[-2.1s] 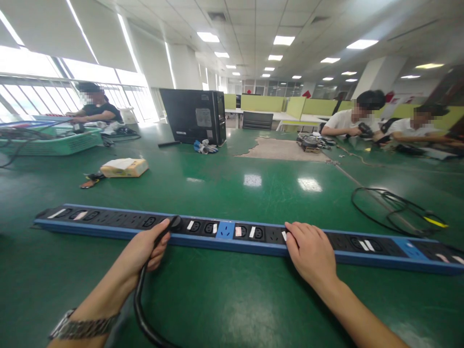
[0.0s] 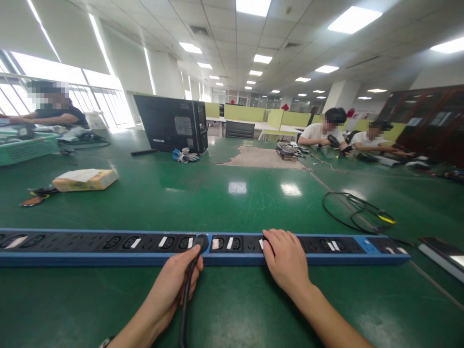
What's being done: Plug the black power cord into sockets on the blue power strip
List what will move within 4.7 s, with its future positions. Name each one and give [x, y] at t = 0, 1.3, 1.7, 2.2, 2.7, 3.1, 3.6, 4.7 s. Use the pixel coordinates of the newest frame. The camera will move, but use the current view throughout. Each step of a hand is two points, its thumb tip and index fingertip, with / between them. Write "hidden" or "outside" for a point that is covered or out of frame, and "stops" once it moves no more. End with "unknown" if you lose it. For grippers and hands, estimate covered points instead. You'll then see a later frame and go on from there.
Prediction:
black power cord with plug: [188, 285] [258, 289] [269, 284] [269, 288] [263, 284] [263, 288] [261, 289] [268, 293]
left hand: [202, 244]/[202, 267] [256, 241]/[255, 268] [238, 241]/[236, 260] [234, 247]/[236, 236] stops
right hand: [267, 242]/[262, 233] [259, 255]/[248, 236] [258, 243]/[252, 235] [254, 237]/[249, 236] [252, 230]/[249, 235] [251, 229]/[249, 237] [243, 236]/[247, 239] [251, 233]/[254, 236]

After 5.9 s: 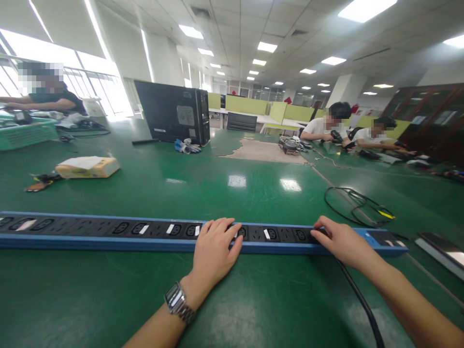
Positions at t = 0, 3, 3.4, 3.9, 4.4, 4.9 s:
black power cord with plug: [353, 285] [424, 274] [371, 275] [363, 280] [293, 273] [283, 275]
left hand: [240, 235]/[242, 226] [239, 236]/[240, 228] [239, 236]/[240, 228] [239, 236]/[240, 229] [239, 237]/[240, 228] [239, 238]/[239, 235]
right hand: [312, 231]/[315, 232] [367, 212]/[365, 210] [316, 225]/[319, 231] [317, 228]/[319, 232] [259, 220]/[261, 226] [255, 222]/[256, 226]

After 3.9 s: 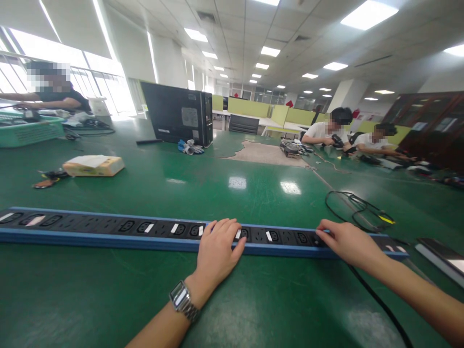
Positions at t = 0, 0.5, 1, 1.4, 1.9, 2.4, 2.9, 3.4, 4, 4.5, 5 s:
black power cord with plug: [365, 284] [296, 274] [286, 277] [285, 275] [280, 276] [277, 250] [198, 281] [199, 278] stops
left hand: [242, 237]/[243, 230] [242, 237]/[243, 229] [243, 239]/[243, 236] [286, 278]/[287, 284] [276, 250]/[279, 261] [272, 224]/[279, 240] [207, 235]/[205, 258] [208, 236]/[207, 256] [207, 236]/[208, 261] [210, 236]/[208, 261] [211, 234]/[207, 257]
right hand: [319, 231]/[321, 235] [263, 222]/[264, 227] [259, 223]/[260, 228] [260, 223]/[260, 229] [270, 223]/[268, 227] [271, 227]/[269, 235] [269, 226]/[267, 231] stops

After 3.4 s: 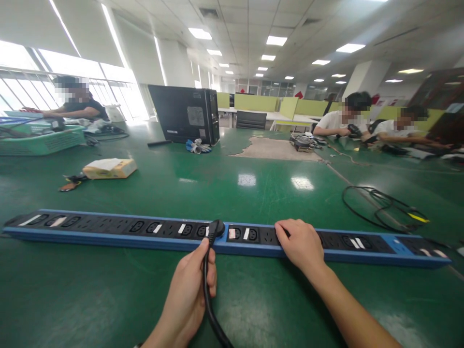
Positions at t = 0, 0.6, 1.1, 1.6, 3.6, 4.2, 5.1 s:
black power cord with plug: [205, 282] [207, 283] [208, 282] [206, 282] [213, 273] [123, 288] hidden
left hand: [214, 238]/[214, 259] [213, 237]/[214, 264] [216, 238]/[214, 263] [216, 236]/[213, 260] [216, 229]/[222, 237] [154, 228]/[153, 245] unknown
right hand: [279, 225]/[276, 229] [279, 225]/[276, 229] [279, 226]/[276, 230] [279, 226]/[276, 229] [295, 234]/[290, 223] [275, 237]/[272, 230] [276, 237]/[272, 230]

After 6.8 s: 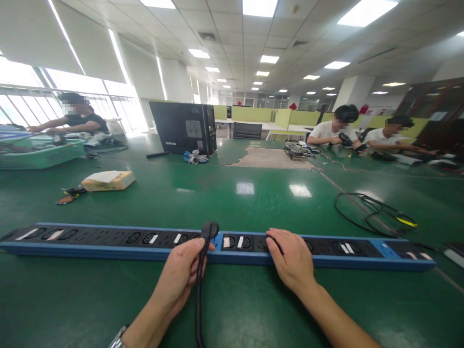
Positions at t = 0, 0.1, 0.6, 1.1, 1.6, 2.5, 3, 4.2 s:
black power cord with plug: [199, 280] [202, 278] [270, 281] [274, 284] [274, 283] [272, 284] stops
left hand: [209, 239]/[213, 253] [215, 237]/[221, 249] [268, 241]/[269, 263] [243, 237]/[244, 238] [257, 259]/[265, 237] [251, 245]/[264, 235] [249, 250]/[263, 239] [261, 254]/[265, 234]
right hand: [270, 241]/[265, 235] [274, 238]/[267, 232] [277, 242]/[263, 232] [268, 238]/[263, 238] [269, 235]/[264, 234] [269, 232]/[267, 241] [264, 234]/[263, 240] [264, 227]/[265, 242]

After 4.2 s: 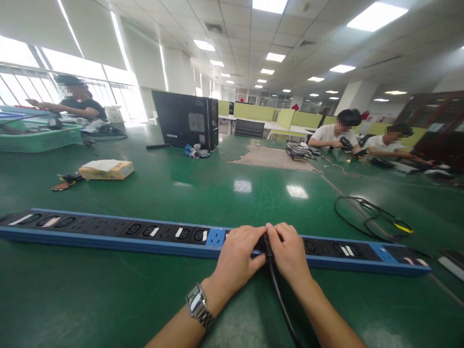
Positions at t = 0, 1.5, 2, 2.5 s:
left hand: [264, 252]/[269, 232] [263, 247]/[270, 236] [263, 248]/[269, 236] [248, 238]/[252, 228]

